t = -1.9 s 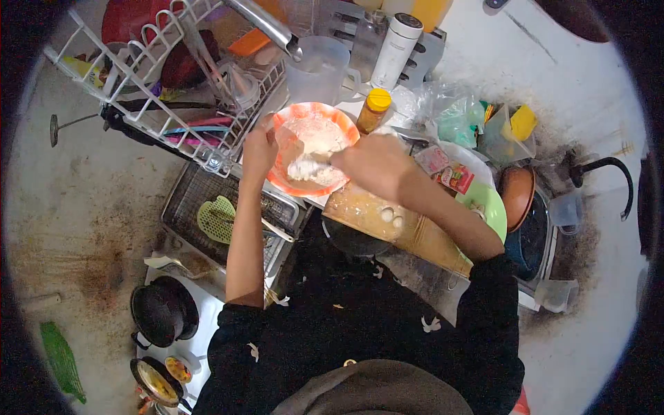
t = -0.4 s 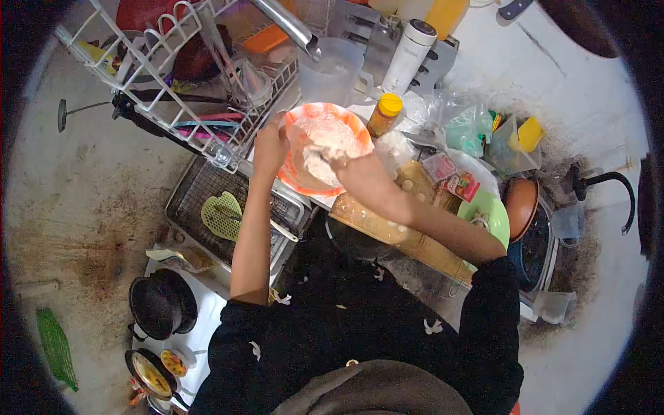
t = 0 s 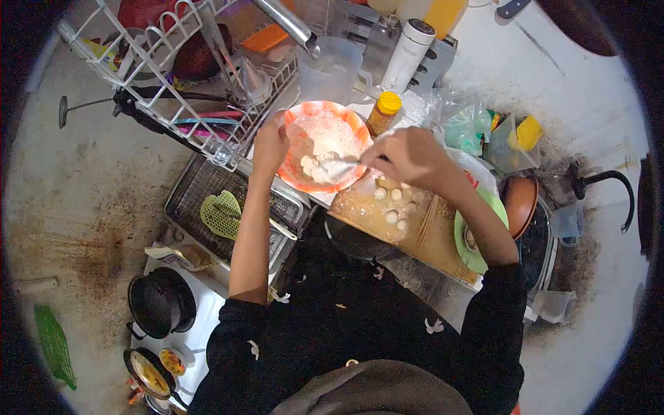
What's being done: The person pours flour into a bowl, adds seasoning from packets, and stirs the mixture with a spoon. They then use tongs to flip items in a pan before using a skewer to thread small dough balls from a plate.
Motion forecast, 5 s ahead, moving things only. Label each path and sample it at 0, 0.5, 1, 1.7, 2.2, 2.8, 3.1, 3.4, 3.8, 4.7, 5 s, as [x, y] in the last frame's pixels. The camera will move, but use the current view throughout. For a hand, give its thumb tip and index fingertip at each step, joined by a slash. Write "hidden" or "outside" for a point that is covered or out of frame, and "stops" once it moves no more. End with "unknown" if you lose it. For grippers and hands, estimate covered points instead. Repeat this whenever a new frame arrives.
metal spoon: [344, 162] [351, 136] [367, 141] stops
clear plastic bag of flour: [364, 183] [364, 183] [394, 161] [458, 123] [407, 111] [351, 125] [345, 125] [342, 129] [340, 125] [395, 140] [438, 148]
left hand: [281, 129]/[283, 110] [282, 130]/[282, 110] [282, 124]/[275, 107] [452, 138]/[456, 111] [374, 83]/[373, 78] [313, 146]/[307, 139] [308, 145]/[302, 139] [309, 144]/[307, 137] [307, 145]/[304, 137] [352, 125]/[353, 104] [439, 126]/[450, 103]
right hand: [374, 158]/[371, 156] [377, 140]/[367, 135] [404, 151]/[401, 143] [450, 137]/[447, 126] [417, 127]/[410, 114] [390, 113]/[391, 102] [371, 113]/[378, 97] [357, 125]/[365, 106] [353, 121]/[373, 109] [417, 140]/[418, 138] [444, 173]/[438, 151]

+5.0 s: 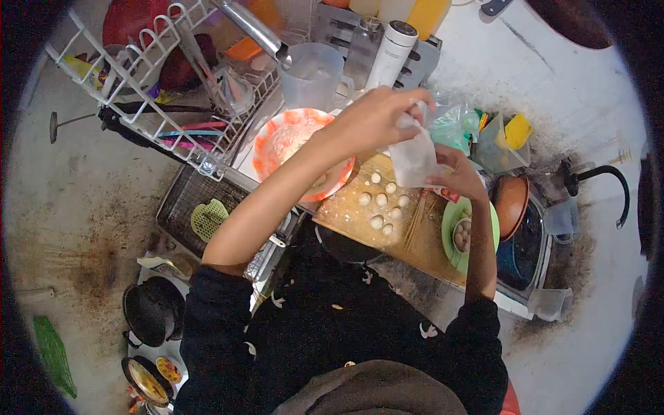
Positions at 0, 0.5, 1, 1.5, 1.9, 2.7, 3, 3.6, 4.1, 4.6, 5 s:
metal spoon: [339, 150] [339, 150] [322, 146] [291, 155] [308, 161] [308, 145] [309, 126] [318, 130] [308, 165] [321, 127] [299, 155]
clear plastic bag of flour: [413, 154] [404, 121] [367, 176] stops
left hand: [417, 130]/[429, 106] [291, 132]/[276, 107] [266, 157]/[261, 135] [262, 148]/[262, 124] [264, 147]/[265, 120] [272, 143]/[269, 122] [277, 140]/[268, 119] [265, 142]/[266, 119] [263, 143]/[262, 122] [273, 139]/[268, 117] [269, 141]/[266, 116]
right hand: [426, 177]/[420, 155] [407, 136]/[414, 128] [344, 148]/[344, 138] [329, 152]/[316, 149] [346, 158]/[336, 157] [340, 138]/[336, 135] [339, 127]/[343, 127] [353, 132]/[337, 130] [332, 164]/[338, 160] [350, 122]/[353, 121] [329, 162]/[315, 154]

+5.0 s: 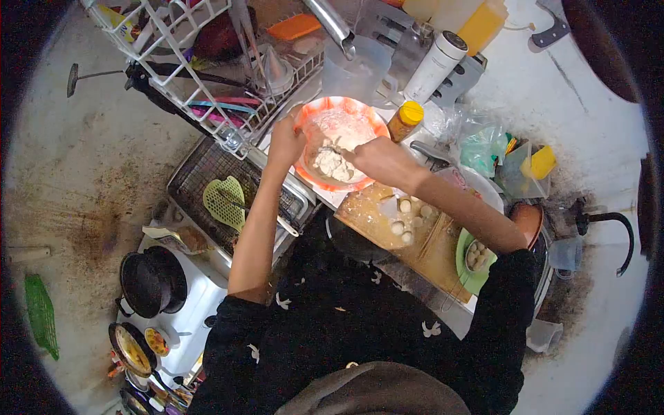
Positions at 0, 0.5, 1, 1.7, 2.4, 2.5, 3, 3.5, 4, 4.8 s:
metal spoon: [340, 150] [363, 164] [351, 133] [363, 140] [392, 169] [400, 167] [391, 154] [385, 142] [348, 160] [343, 154]
left hand: [303, 128]/[305, 102] [300, 127]/[306, 105] [301, 127]/[305, 103] [300, 128]/[303, 103] [301, 126]/[307, 100] [306, 130]/[310, 105] [369, 150]/[368, 131] [300, 137]/[301, 107] [302, 135]/[303, 108] [300, 140]/[302, 114]
right hand: [364, 160]/[349, 150] [385, 165]/[380, 162] [371, 140]/[370, 140] [378, 145]/[375, 141] [435, 202]/[416, 179] [436, 191]/[421, 172] [410, 165]/[407, 159] [403, 135]/[406, 135] [366, 169]/[367, 163] [363, 166]/[360, 162]

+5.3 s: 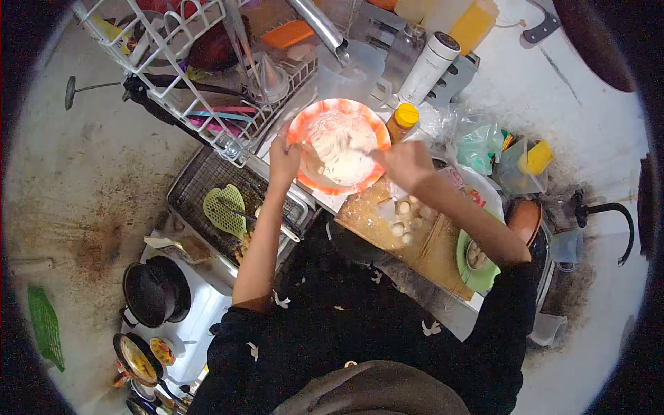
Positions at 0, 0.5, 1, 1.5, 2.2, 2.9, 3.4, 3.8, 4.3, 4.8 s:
metal spoon: [363, 153] [347, 165] [356, 157] [360, 145] [378, 149] stops
black-handled metal tongs: [245, 215] [245, 215] [245, 215] [243, 232] [241, 252] [254, 217] [254, 228] [254, 232] [252, 236] [262, 239]
left hand: [297, 146]/[294, 121] [290, 146]/[288, 123] [290, 144]/[282, 122] [287, 178]/[266, 163] [257, 341]/[246, 333] [245, 360]/[240, 352] [230, 350]/[226, 340] [232, 339]/[228, 328] [234, 342]/[231, 331] [236, 344]/[234, 334]
right hand: [387, 160]/[378, 154] [378, 169]/[361, 158] [384, 153]/[380, 153] [380, 154]/[371, 144] [246, 250]/[238, 243] [276, 240]/[278, 210] [269, 250]/[288, 222] [266, 254]/[275, 228] [276, 250]/[275, 242] [278, 244]/[284, 245]

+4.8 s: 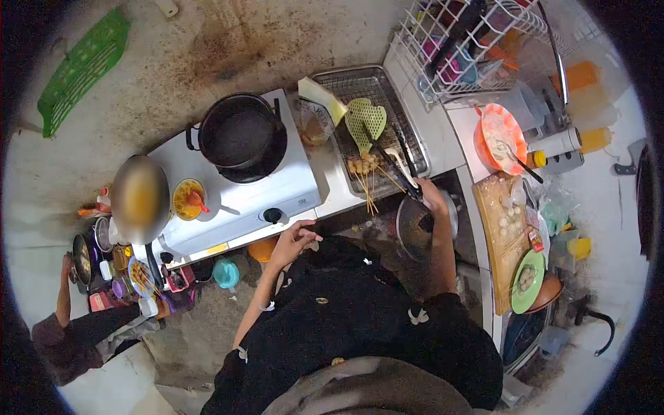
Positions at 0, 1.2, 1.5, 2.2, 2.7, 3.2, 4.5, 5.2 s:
black-handled metal tongs: [399, 164] [271, 193] [190, 210] [136, 215] [135, 213] [134, 198] [138, 202] [170, 194]
skewer of egg-coated dough balls: [138, 201] [138, 201] [138, 201] [136, 213] [133, 215] [131, 208] [129, 211] [133, 196]
left hand: [312, 235]/[315, 224] [299, 237]/[293, 203] [232, 263]/[210, 230] [151, 299]/[145, 291] [161, 291]/[153, 282] [163, 296]/[157, 285] [160, 292]/[155, 283] [169, 284]/[168, 276]
right hand: [415, 176]/[410, 182] [317, 258]/[301, 234] [224, 275]/[217, 235] [148, 220]/[136, 207] [148, 226]/[136, 209] [137, 208]/[135, 192] [137, 221]/[148, 205] [174, 231]/[190, 238]

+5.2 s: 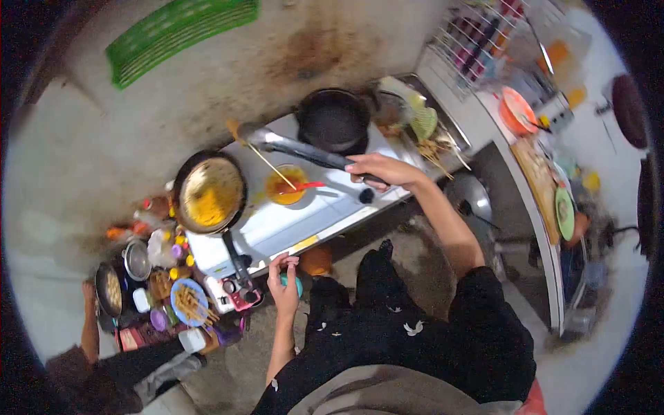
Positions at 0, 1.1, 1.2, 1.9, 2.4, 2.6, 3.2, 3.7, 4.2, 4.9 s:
black-handled metal tongs: [309, 153] [457, 154] [461, 153] [444, 145] [458, 151] stops
skewer of egg-coated dough balls: [259, 155] [464, 145] [469, 143] [454, 151] stops
bare bamboo skewer: hidden hidden hidden hidden hidden hidden hidden hidden [571, 182] [531, 181]
left hand: [290, 264]/[287, 255] [466, 207]/[466, 200] [467, 205]/[466, 200] [472, 198]/[471, 191] [498, 203]/[499, 201] [513, 211]/[516, 209] [555, 187]/[558, 179] [548, 195]/[551, 187] [551, 196]/[553, 188] [524, 215]/[520, 204]
right hand: [350, 167]/[358, 179] [491, 159]/[489, 157] [495, 158]/[493, 156] [469, 157]/[477, 150] [496, 168]/[494, 163] [532, 206]/[528, 200] [573, 204]/[572, 202] [555, 190]/[553, 187] [567, 195]/[567, 189] [538, 210]/[540, 202]

